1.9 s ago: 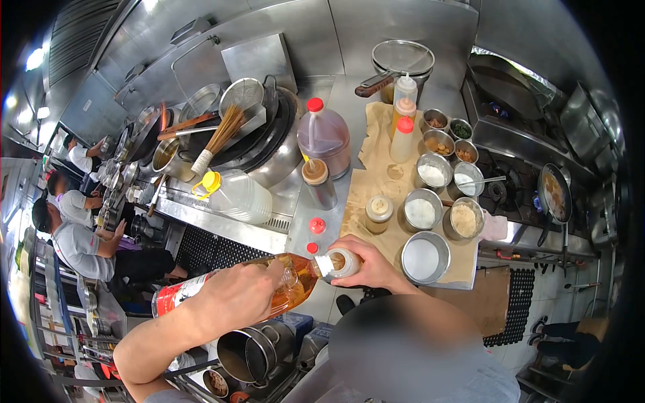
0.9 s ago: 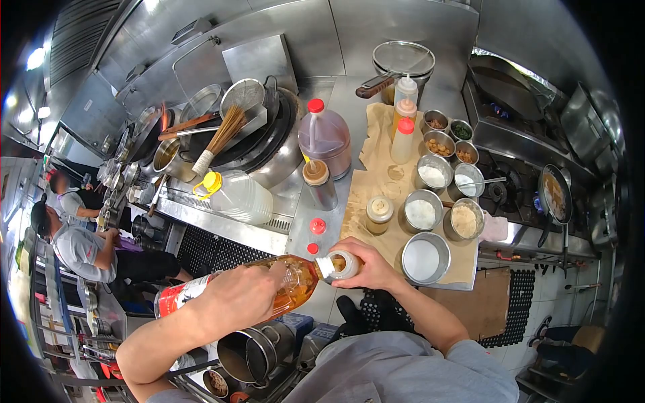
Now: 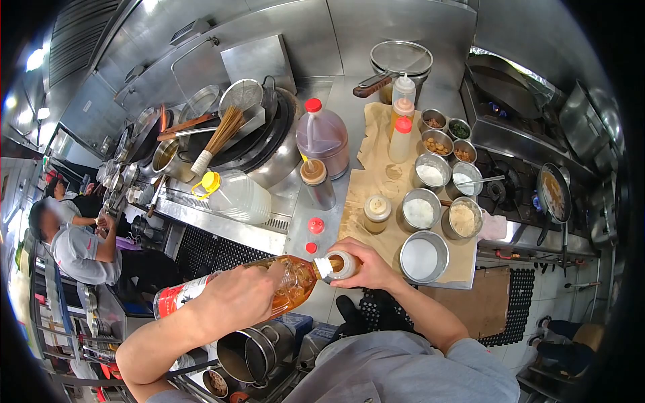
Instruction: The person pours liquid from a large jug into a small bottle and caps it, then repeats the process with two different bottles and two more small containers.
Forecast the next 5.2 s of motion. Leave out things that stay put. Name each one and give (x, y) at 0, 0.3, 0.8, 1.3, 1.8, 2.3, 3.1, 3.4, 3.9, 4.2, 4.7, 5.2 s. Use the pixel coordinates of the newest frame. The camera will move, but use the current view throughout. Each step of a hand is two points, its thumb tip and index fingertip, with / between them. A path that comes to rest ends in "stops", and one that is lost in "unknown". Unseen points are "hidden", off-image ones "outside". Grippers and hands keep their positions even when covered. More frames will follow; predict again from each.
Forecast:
large clear bottle with red label: (242, 289) (242, 290) (245, 292) (250, 294) (255, 295) (267, 292) (274, 209) (283, 211) stops
small squeeze bottle of amber liquid: (342, 265) (341, 265) (340, 267) (339, 268) (339, 268) (344, 258) (354, 244) (355, 246) (354, 249) stops
red squeeze bottle nozzle cap: (315, 225) (315, 225) (315, 225) (315, 225) (315, 225) (315, 225) (315, 225) (315, 225) (323, 222) (327, 220) (360, 243) (356, 243)
left hand: (272, 293)/(268, 279) (271, 294)/(266, 282) (272, 295)/(265, 283) (270, 295)/(264, 285) (268, 298)/(262, 291) (248, 291)/(247, 286) (258, 210)/(259, 211) (271, 221)/(267, 218) (329, 228)/(328, 218) (334, 229)/(326, 215) (356, 254)/(355, 235) (351, 257)/(361, 233)
right hand: (334, 285)/(329, 253) (333, 286)/(329, 254) (333, 288)/(328, 255) (332, 287)/(326, 255) (329, 290)/(324, 257) (333, 281)/(334, 249) (340, 255)/(352, 233) (340, 260)/(354, 231) stops

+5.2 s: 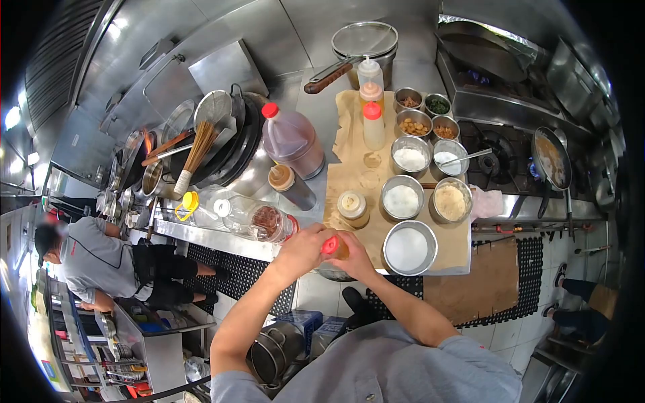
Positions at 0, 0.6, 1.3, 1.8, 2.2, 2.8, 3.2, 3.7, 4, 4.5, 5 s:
small squeeze bottle of amber liquid: (339, 250) (339, 249) (339, 248) (338, 247) (339, 248) (341, 250) (340, 248) (336, 252) (325, 258) (333, 245) (333, 246)
red squeeze bottle nozzle cap: (330, 245) (330, 246) (331, 244) (331, 242) (334, 246) (332, 246) (327, 248) (319, 250) (310, 254) (301, 251) (311, 257)
left hand: (327, 259)/(334, 233) (333, 258)/(327, 228) (328, 259)/(324, 229) (332, 252)/(322, 231) (335, 254)/(325, 236) (335, 251)/(324, 234) (341, 242)/(317, 236) (346, 259)/(313, 247) (350, 264)/(318, 237) (346, 252)/(323, 233) (348, 251)/(324, 232)
right hand: (327, 261)/(334, 232) (327, 262)/(334, 233) (327, 262)/(334, 233) (327, 261)/(333, 233) (328, 261)/(334, 233) (329, 261)/(334, 234) (331, 262)/(332, 236) (328, 264)/(332, 235) (325, 263)/(317, 235) (326, 253)/(308, 234) (335, 253)/(317, 238)

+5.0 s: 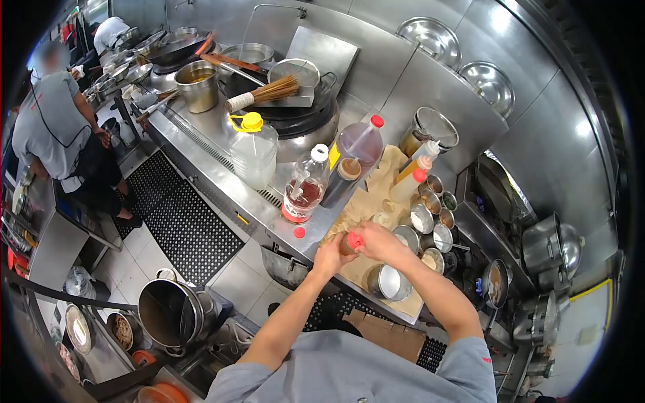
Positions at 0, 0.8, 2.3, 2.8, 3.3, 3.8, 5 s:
small squeeze bottle of amber liquid: (346, 247) (348, 247) (349, 245) (348, 247) (349, 246) (348, 247) (342, 227)
red squeeze bottle nozzle cap: (355, 241) (353, 238) (355, 237) (356, 240) (356, 239) (356, 239) (352, 213)
left hand: (356, 257)/(344, 232) (355, 257)/(345, 233) (355, 256)/(346, 232) (355, 255)/(345, 232) (354, 255)/(345, 232) (356, 255)/(345, 232) (343, 237)/(334, 214)
right hand: (359, 250)/(351, 231) (356, 254)/(350, 239) (358, 252)/(355, 233) (356, 251)/(353, 234) (359, 251)/(364, 241) (354, 252)/(355, 234) (343, 220)/(356, 208)

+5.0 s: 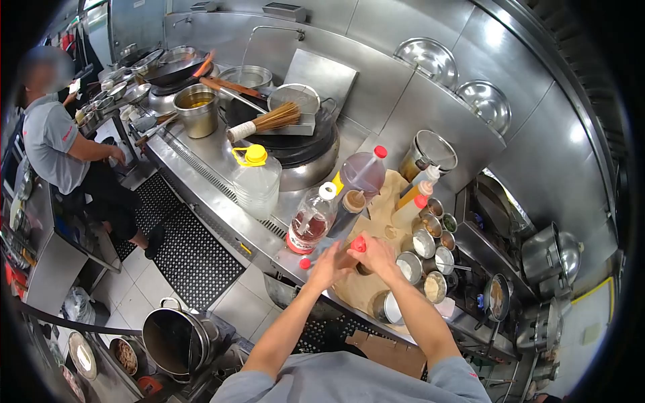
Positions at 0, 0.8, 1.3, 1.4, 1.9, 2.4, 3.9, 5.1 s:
large clear bottle with red label: (311, 221) (311, 221) (313, 222) (316, 222) (318, 224) (319, 226) (343, 186) (343, 188)
small red screw cap: (304, 264) (328, 185) (328, 191) (333, 190) (332, 193) (335, 198) (359, 161) (365, 160)
large clear jug with yellow handle: (257, 184) (257, 184) (257, 184) (257, 184) (257, 184) (257, 184) (257, 184) (275, 173)
yellow jug cap: (256, 154) (256, 154) (256, 154) (256, 154) (256, 154) (256, 154) (256, 154) (271, 135)
left hand: (349, 268)/(340, 246) (334, 200)/(328, 172) (317, 219)/(302, 194) (316, 225)/(301, 207) (312, 228)/(310, 222) (314, 229)/(310, 224) (342, 203)/(332, 194) (267, 95)/(266, 108)
right hand: (349, 252)/(361, 240) (363, 211)/(363, 193) (335, 198)/(324, 182) (339, 201)/(334, 184) (330, 203)/(332, 194) (331, 206)/(331, 195) (359, 226)/(358, 200) (435, 237)/(440, 229)

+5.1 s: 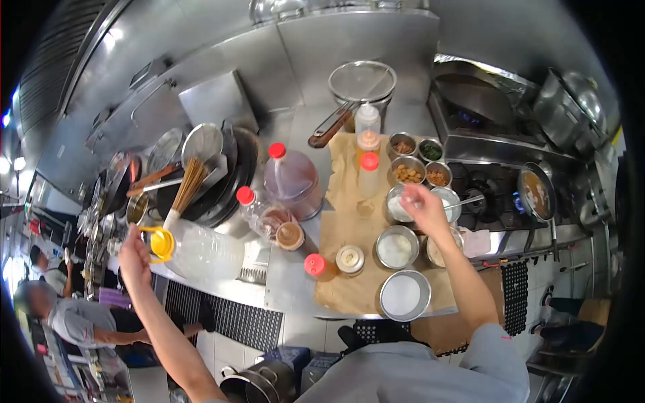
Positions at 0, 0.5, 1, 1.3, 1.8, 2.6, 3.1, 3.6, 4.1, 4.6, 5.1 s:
large clear jug with yellow handle: (202, 252) (248, 291) (256, 294) (252, 292) stops
yellow jug cap: (161, 243) (208, 282) (223, 293) stops
translucent white squeeze bottle: (368, 179) (368, 176) (398, 212) (340, 339) (322, 310) (326, 311) (333, 322) (342, 333) (345, 333) (350, 338) (344, 340)
red squeeze bottle nozzle cap: (369, 160) (369, 161) (402, 179) (332, 338) (313, 312) (317, 308) (312, 327) (331, 336) (336, 333) (341, 338) (340, 339)
left hand: (130, 224)/(137, 234) (175, 252)/(178, 266) (197, 275)/(186, 260) (226, 301)/(222, 278) (311, 329)/(309, 306) (327, 314)/(307, 306) (313, 342)/(303, 325) (333, 343)/(332, 326) (341, 343)/(330, 330) (342, 350)/(340, 327) (349, 352)/(346, 326)
right hand: (402, 203)/(405, 187) (358, 172)/(376, 160) (380, 208)/(394, 169) (332, 358)/(325, 322) (308, 321)/(310, 295) (306, 318)/(309, 298) (316, 344)/(307, 322) (326, 348)/(321, 324) (333, 353)/(328, 328) (338, 352)/(332, 330) (339, 351)/(336, 329)

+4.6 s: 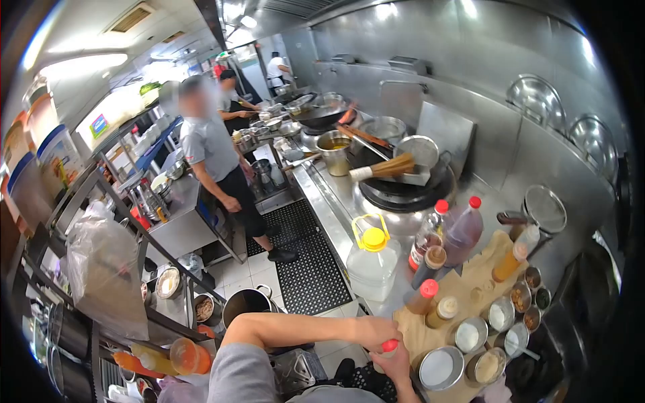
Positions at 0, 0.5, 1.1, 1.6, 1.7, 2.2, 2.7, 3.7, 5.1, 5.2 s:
yellow jug cap: (374, 239) (374, 239) (374, 239) (374, 239) (374, 239) (374, 239) (379, 239) (372, 228) (389, 310) (389, 310)
translucent white squeeze bottle: (389, 354) (385, 351) (392, 350) (394, 345) (394, 351) (401, 365) (380, 292) (402, 348) (305, 326) (305, 323)
red squeeze bottle nozzle cap: (389, 346) (388, 345) (399, 343) (404, 330) (411, 319) (414, 334) stops
left hand: (383, 351)/(399, 338) (386, 357)/(405, 340) (400, 354)/(414, 338) (407, 338)/(398, 322) (413, 326)/(404, 313) (408, 333)/(413, 317) (376, 248)/(386, 231) (370, 239)/(369, 221) (317, 341)/(306, 320) (315, 337)/(306, 316)
right hand: (372, 353)/(387, 337) (374, 353)/(389, 339) (382, 351)/(400, 341) (384, 349)/(403, 340) (383, 354)/(402, 345) (382, 364)/(405, 351) (364, 302)/(380, 277) (382, 355)/(400, 336) (363, 259)/(363, 232) (361, 255)/(364, 232)

